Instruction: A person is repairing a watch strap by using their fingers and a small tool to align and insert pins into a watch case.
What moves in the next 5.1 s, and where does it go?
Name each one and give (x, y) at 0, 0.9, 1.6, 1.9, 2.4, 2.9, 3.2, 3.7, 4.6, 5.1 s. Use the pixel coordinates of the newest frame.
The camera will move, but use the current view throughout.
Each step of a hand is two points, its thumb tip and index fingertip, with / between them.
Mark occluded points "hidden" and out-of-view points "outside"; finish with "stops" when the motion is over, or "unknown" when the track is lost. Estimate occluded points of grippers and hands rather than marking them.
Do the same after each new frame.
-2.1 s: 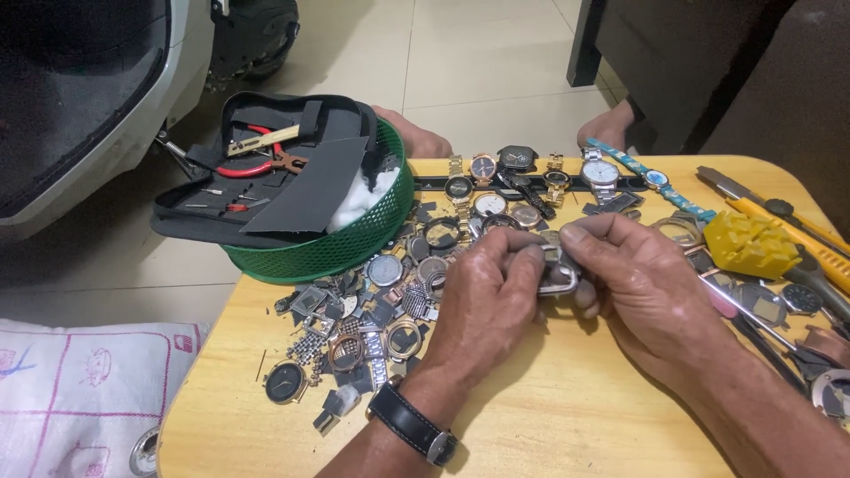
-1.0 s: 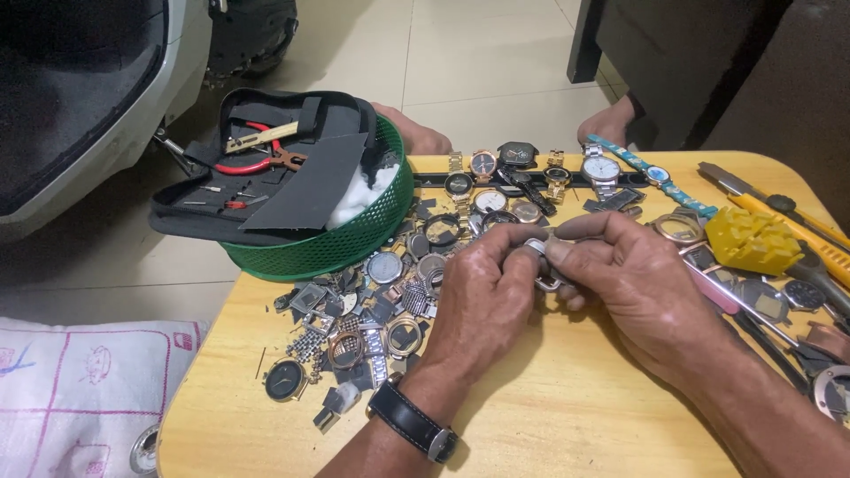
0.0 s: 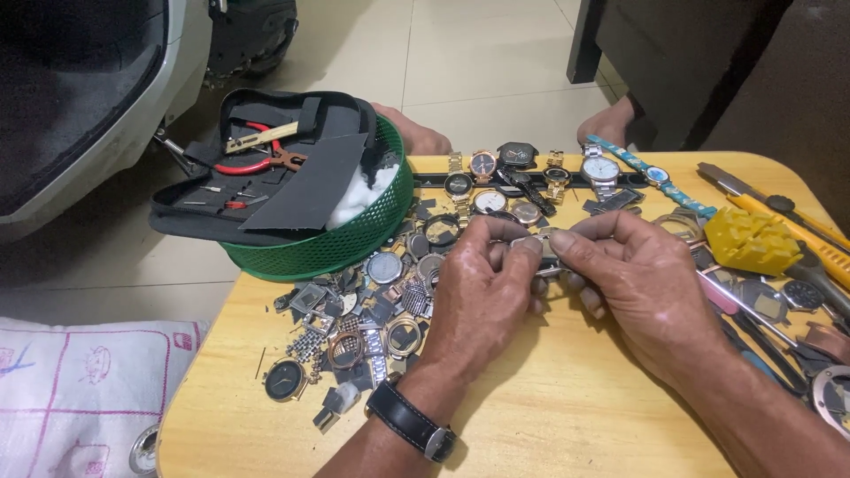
silver rectangular watch case: (543, 256) (556, 267) (548, 255) (551, 259) (545, 252) (558, 261) (556, 270) (555, 250) (542, 255) (541, 256)
small dark sandpaper piece: hidden (577, 256) (573, 249) (571, 253) (564, 244) hidden hidden hidden hidden hidden
left hand: (534, 250)/(533, 242) (538, 250)/(552, 247) (553, 272)/(552, 257) (560, 277)/(561, 262) (552, 273)/(554, 257) (544, 256)/(553, 227) (540, 259)/(543, 237) (541, 251)/(539, 239) (528, 251)/(531, 231) (531, 248)/(534, 231)
right hand: (570, 242)/(572, 235) (585, 231)/(575, 228) (593, 231)/(578, 212) (582, 238)/(569, 233) (582, 237)/(560, 238) (579, 239)/(566, 261) (579, 245)/(565, 241) (587, 240)/(565, 219) (562, 263)/(556, 236) (565, 258)/(562, 229)

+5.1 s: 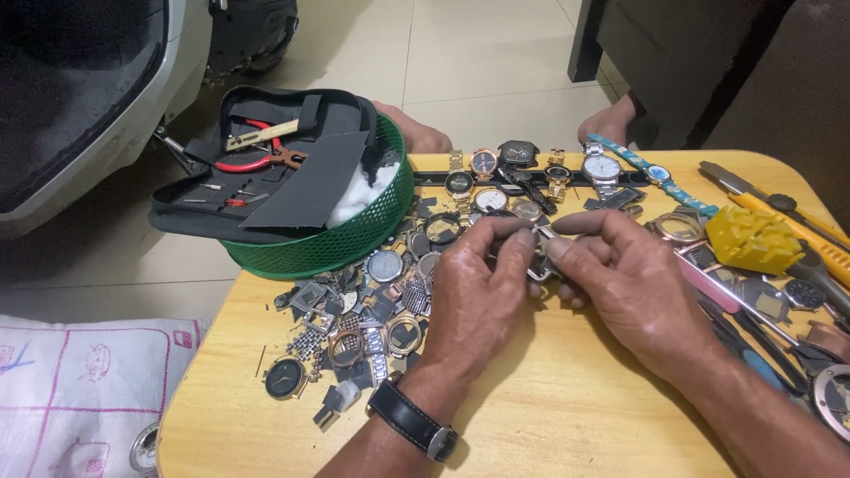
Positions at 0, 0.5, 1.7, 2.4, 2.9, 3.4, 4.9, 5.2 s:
silver rectangular watch case: (541, 254) (557, 266) (540, 252) stops
left hand: (531, 246)/(534, 229) (534, 262)/(549, 246) (525, 254)/(537, 222) (525, 247)/(528, 216) (526, 246)/(533, 232) (520, 241)/(530, 224) (550, 266)/(534, 213) (544, 265)/(531, 212)
right hand: (565, 256)/(562, 227) (574, 233)/(570, 239) (573, 246)/(571, 227) (581, 239)/(576, 226) (565, 260)/(565, 247) (572, 255)/(564, 239) (576, 243)/(571, 219) (573, 250)/(561, 228)

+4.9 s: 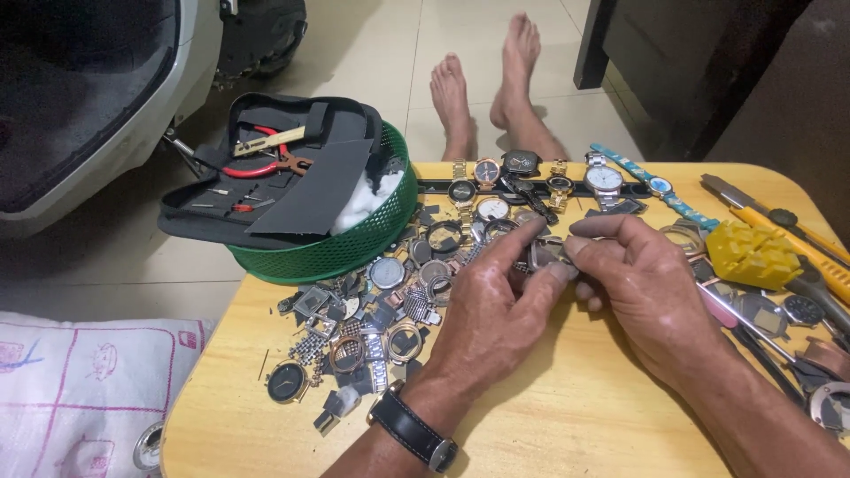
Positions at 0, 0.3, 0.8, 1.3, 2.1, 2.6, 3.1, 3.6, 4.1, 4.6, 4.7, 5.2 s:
silver rectangular watch case: (549, 256) (546, 261) (541, 258) (544, 269) (550, 255) (552, 261) (564, 273) (563, 276) (561, 270) stops
left hand: (554, 275)/(538, 222) (548, 274)/(535, 221) (553, 273)/(540, 221) (552, 275)/(532, 220) (548, 265)/(527, 216) (533, 251)/(540, 233) (556, 257)/(545, 228) (572, 280)/(565, 238) (574, 279)/(559, 246) (570, 289)/(568, 267) (572, 296)/(575, 275) (569, 288)/(573, 269)
right hand: (580, 252)/(575, 228) (577, 259)/(565, 236) (566, 262)/(561, 246) (563, 266)/(554, 252) (582, 243)/(571, 234) (581, 240)/(577, 232) (577, 250)/(560, 243) (584, 237)/(575, 235) (577, 238)/(570, 254) (578, 241)/(575, 235) (578, 249)/(568, 240) (578, 244)/(568, 246)

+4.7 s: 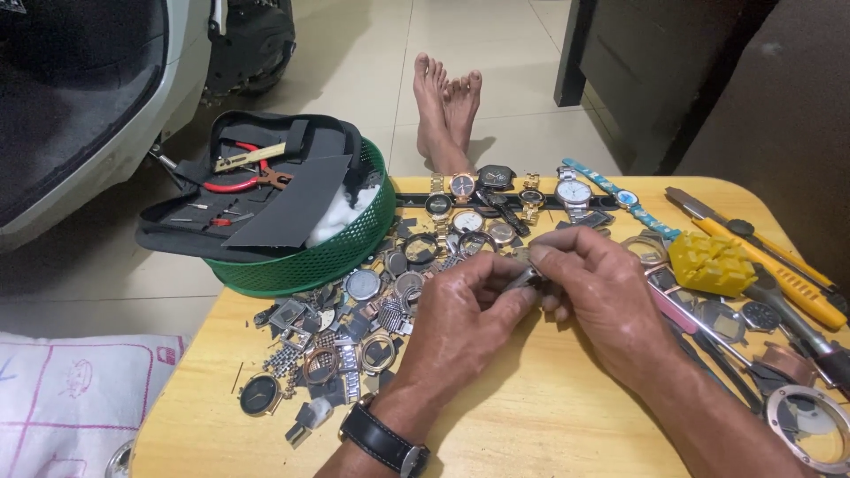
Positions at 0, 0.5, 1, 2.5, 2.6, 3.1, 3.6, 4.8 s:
left hand: (532, 304)/(535, 283) (530, 296)/(534, 278) (520, 292)/(498, 228) (510, 281)/(532, 264) (508, 281)/(531, 265) (512, 280)/(530, 274) (513, 279)/(528, 270) (505, 277)/(513, 261)
right hand: (541, 259)/(533, 250) (541, 254)/(533, 255) (527, 265)/(526, 265) (531, 266)/(537, 279) (530, 264)/(538, 281) (530, 257)/(530, 276) (528, 256)/(532, 271) (536, 273)/(536, 254)

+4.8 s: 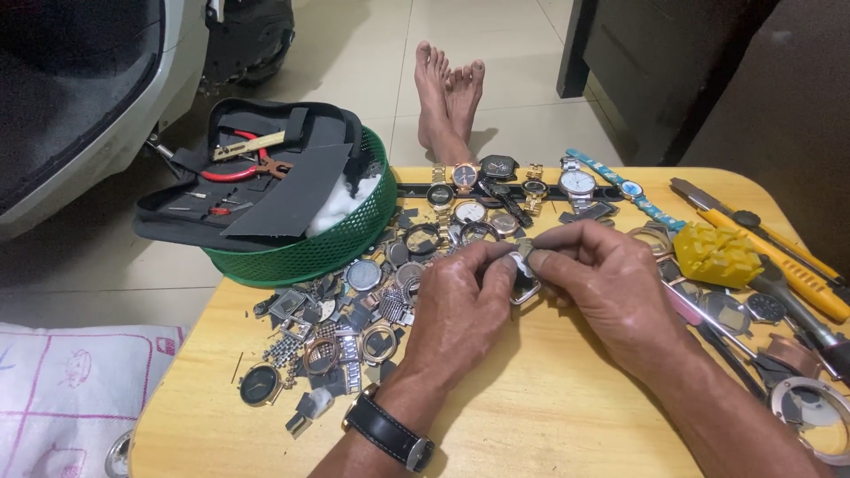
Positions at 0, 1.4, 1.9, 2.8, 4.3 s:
silver rectangular watch case: (522, 279) (527, 287) (521, 281) (524, 277) (503, 269)
small dark sandpaper piece: (529, 268) hidden hidden (548, 245) (527, 262)
left hand: (508, 270)/(517, 253) (514, 275)/(530, 274) (505, 268)/(518, 258) (514, 268)/(524, 257) (507, 261)/(509, 242)
right hand: (540, 266)/(540, 247) (535, 272)/(534, 260) (534, 274)/(534, 261) (557, 252)/(555, 226) (538, 269)/(538, 254)

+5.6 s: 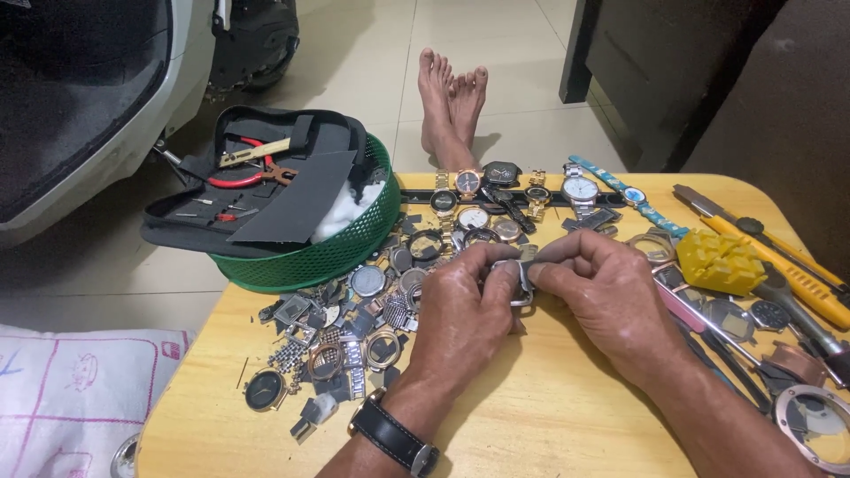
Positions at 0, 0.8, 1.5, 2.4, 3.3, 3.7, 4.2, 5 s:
small dark sandpaper piece: (527, 275) (529, 277) (539, 259) (529, 273) (526, 273) (527, 276) stops
left hand: (516, 275)/(523, 260) (512, 271)/(519, 256) (508, 270)/(516, 257) (502, 275)/(515, 258) (499, 271)/(517, 267) (498, 271)/(513, 265) (494, 267)/(505, 252) (498, 265)/(509, 254)
right hand: (537, 279)/(538, 269) (542, 280)/(542, 267) (552, 263)/(547, 228) (539, 277)/(535, 267) stops

